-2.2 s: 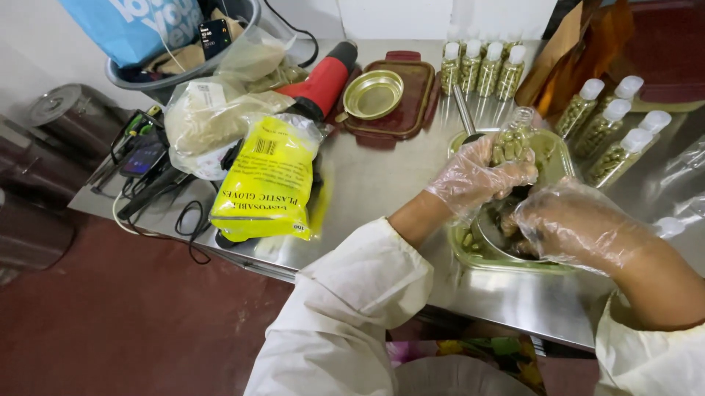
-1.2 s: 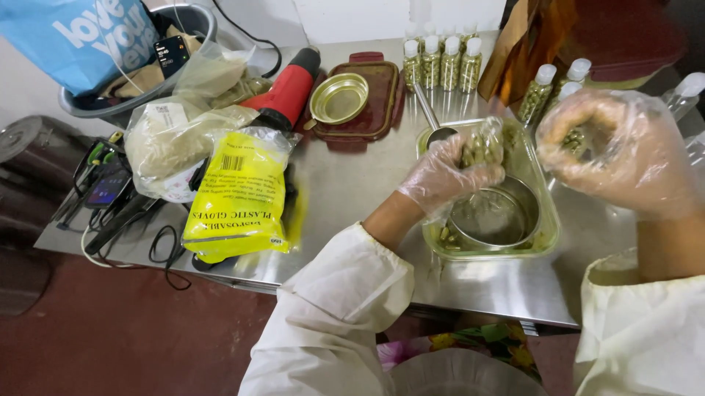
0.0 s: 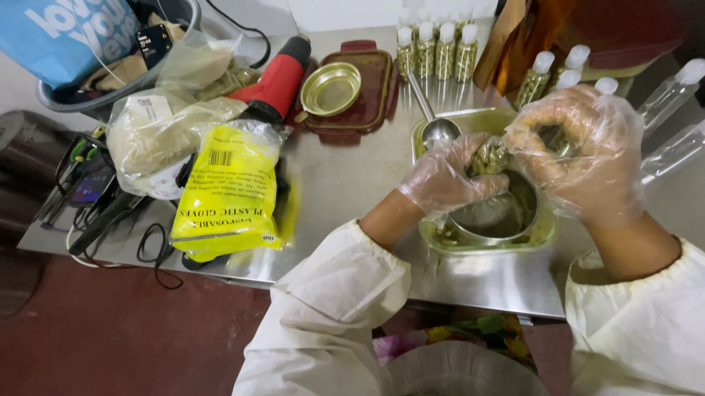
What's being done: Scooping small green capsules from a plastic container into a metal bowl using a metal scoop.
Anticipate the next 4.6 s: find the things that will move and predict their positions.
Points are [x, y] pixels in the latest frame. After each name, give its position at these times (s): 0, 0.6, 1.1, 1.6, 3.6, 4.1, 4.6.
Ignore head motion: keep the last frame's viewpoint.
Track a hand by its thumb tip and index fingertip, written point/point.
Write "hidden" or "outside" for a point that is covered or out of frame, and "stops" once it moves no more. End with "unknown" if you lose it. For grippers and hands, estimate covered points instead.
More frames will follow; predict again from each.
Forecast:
clear bottle filled with green capsules: [490, 156] [487, 151] [502, 158] [498, 169] [511, 186] [504, 186] [567, 168]
white bottle cap: hidden hidden hidden [618, 187] [539, 170] [520, 172] hidden
left hand: [507, 180]/[506, 137] [515, 176]/[512, 159] [495, 146]/[513, 137] [521, 195]/[506, 149] [518, 210]/[490, 194] [526, 210]/[494, 187] [521, 221]/[508, 170]
right hand: [513, 121]/[520, 127] [590, 139]/[585, 136] [621, 202]/[616, 178] [620, 192]/[619, 198] [558, 182]/[585, 171] [578, 202]/[574, 146] [587, 137]/[613, 171]

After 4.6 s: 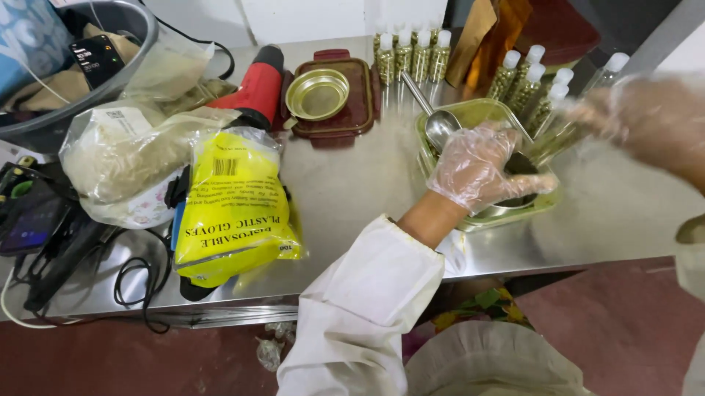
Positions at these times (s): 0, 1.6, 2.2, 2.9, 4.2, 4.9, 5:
clear bottle filled with green capsules: [554, 141] [587, 117] stops
empty clear plastic bottle: hidden [673, 110] [495, 121] [506, 121] [516, 119] [531, 119] [539, 116]
white bottle cap: hidden [683, 94] [483, 105] hidden [473, 114] hidden hidden
left hand: [551, 183]/[513, 147] [547, 121]/[527, 137] [492, 67]/[502, 83] [496, 114]/[485, 119] [481, 95]/[472, 104] [506, 118]/[496, 122] [499, 108]/[491, 117]
right hand: [563, 114]/[584, 141] [647, 120]/[648, 122] [488, 133]/[490, 107] [500, 137]/[496, 120] [499, 128]/[499, 112] [504, 124]/[509, 112] [510, 117]/[515, 112]

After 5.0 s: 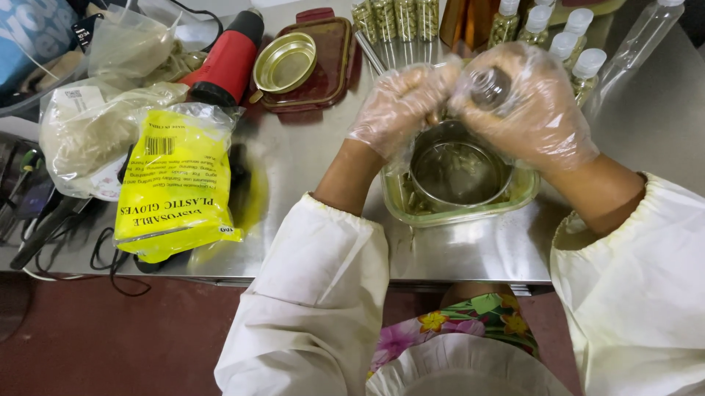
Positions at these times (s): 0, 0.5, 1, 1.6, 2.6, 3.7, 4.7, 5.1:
empty clear plastic bottle: [488, 88] [513, 68] [537, 59] [504, 74] [472, 98] [642, 97] [617, 153] [617, 153]
round metal bowl: [459, 166] [456, 166] [378, 64] [352, 57] [263, 41] [275, 57] stops
metal scoop: [405, 95] [405, 95] [405, 95] [405, 95] [405, 95] [423, 113] [410, 102] [400, 59]
left hand: [452, 77]/[448, 89] [445, 135]/[436, 121] [353, 40]/[337, 51] [322, 46]/[298, 42] [255, 61]/[231, 60] [393, 90]/[401, 82] [378, 102]/[385, 72] [367, 89]/[380, 73]
right hand: [450, 89]/[456, 83] [475, 70]/[495, 57] [488, 50]/[512, 45] [460, 85]/[472, 74] [438, 114]/[447, 110] [602, 116]/[596, 120] [634, 106]/[667, 83] [457, 119]/[457, 126]

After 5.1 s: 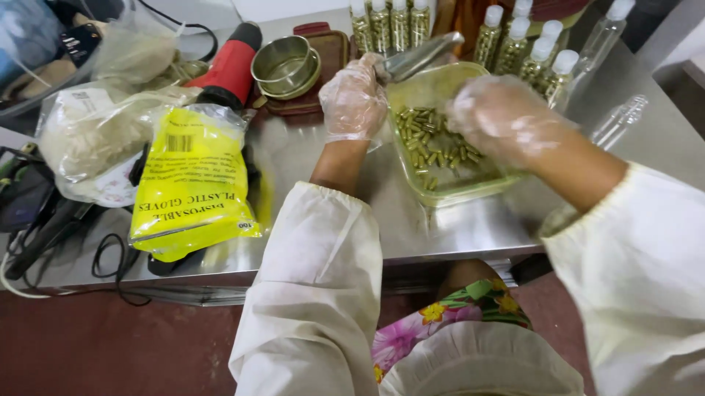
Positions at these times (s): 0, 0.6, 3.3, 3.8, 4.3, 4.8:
metal scoop: [419, 58] [416, 55] [438, 66] [435, 61] [439, 72] [442, 63]
left hand: [374, 92]/[386, 77] [417, 85]/[370, 51] [427, 95]/[403, 53] [419, 90]/[392, 57] [430, 101]/[402, 65] [421, 95]/[395, 66]
right hand: [460, 115]/[462, 121] [448, 134]/[441, 136] [473, 113]/[464, 101] [473, 131]/[481, 152] [523, 37]/[511, 43] [448, 124]/[458, 135]

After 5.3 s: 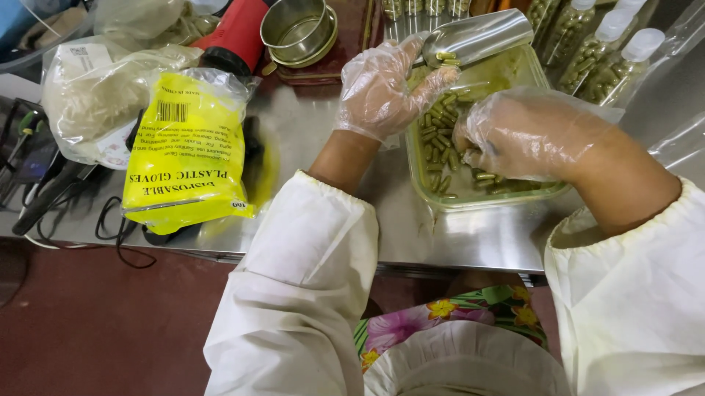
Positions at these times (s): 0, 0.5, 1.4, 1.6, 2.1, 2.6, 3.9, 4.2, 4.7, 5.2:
metal scoop: [476, 40] [470, 42] [479, 48] [478, 47] [468, 54] [479, 53] [468, 57] [467, 55] [481, 52] [481, 52]
left hand: [447, 75]/[422, 36] [450, 79]/[424, 38] [455, 85]/[425, 41] [454, 83]/[426, 41] [456, 88]/[426, 44] [454, 87]/[428, 42] [459, 91]/[429, 46] [459, 88]/[429, 44] stops
right hand: [475, 160]/[465, 149] [476, 93]/[473, 112] [481, 158]/[481, 159] [486, 159]/[486, 166] [511, 47]/[502, 29] [478, 157]/[482, 147] [578, 25]/[555, 16] [597, 32]/[562, 25] [498, 176]/[475, 152] [502, 159]/[496, 167]

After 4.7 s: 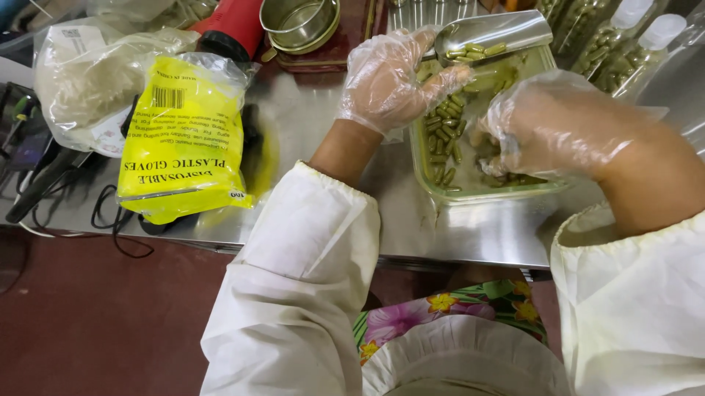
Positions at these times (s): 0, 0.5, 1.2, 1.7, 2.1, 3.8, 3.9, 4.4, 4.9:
metal scoop: [490, 37] [490, 38] [476, 41] [491, 37] [492, 37] [492, 43] stops
right hand: [504, 167]/[481, 142] [509, 149]/[502, 158] [569, 32]/[559, 35] [464, 168]/[445, 142] [486, 156]/[472, 163] [470, 170]/[447, 134] [472, 168]/[450, 138] [477, 155]/[461, 146] [490, 162]/[485, 159]

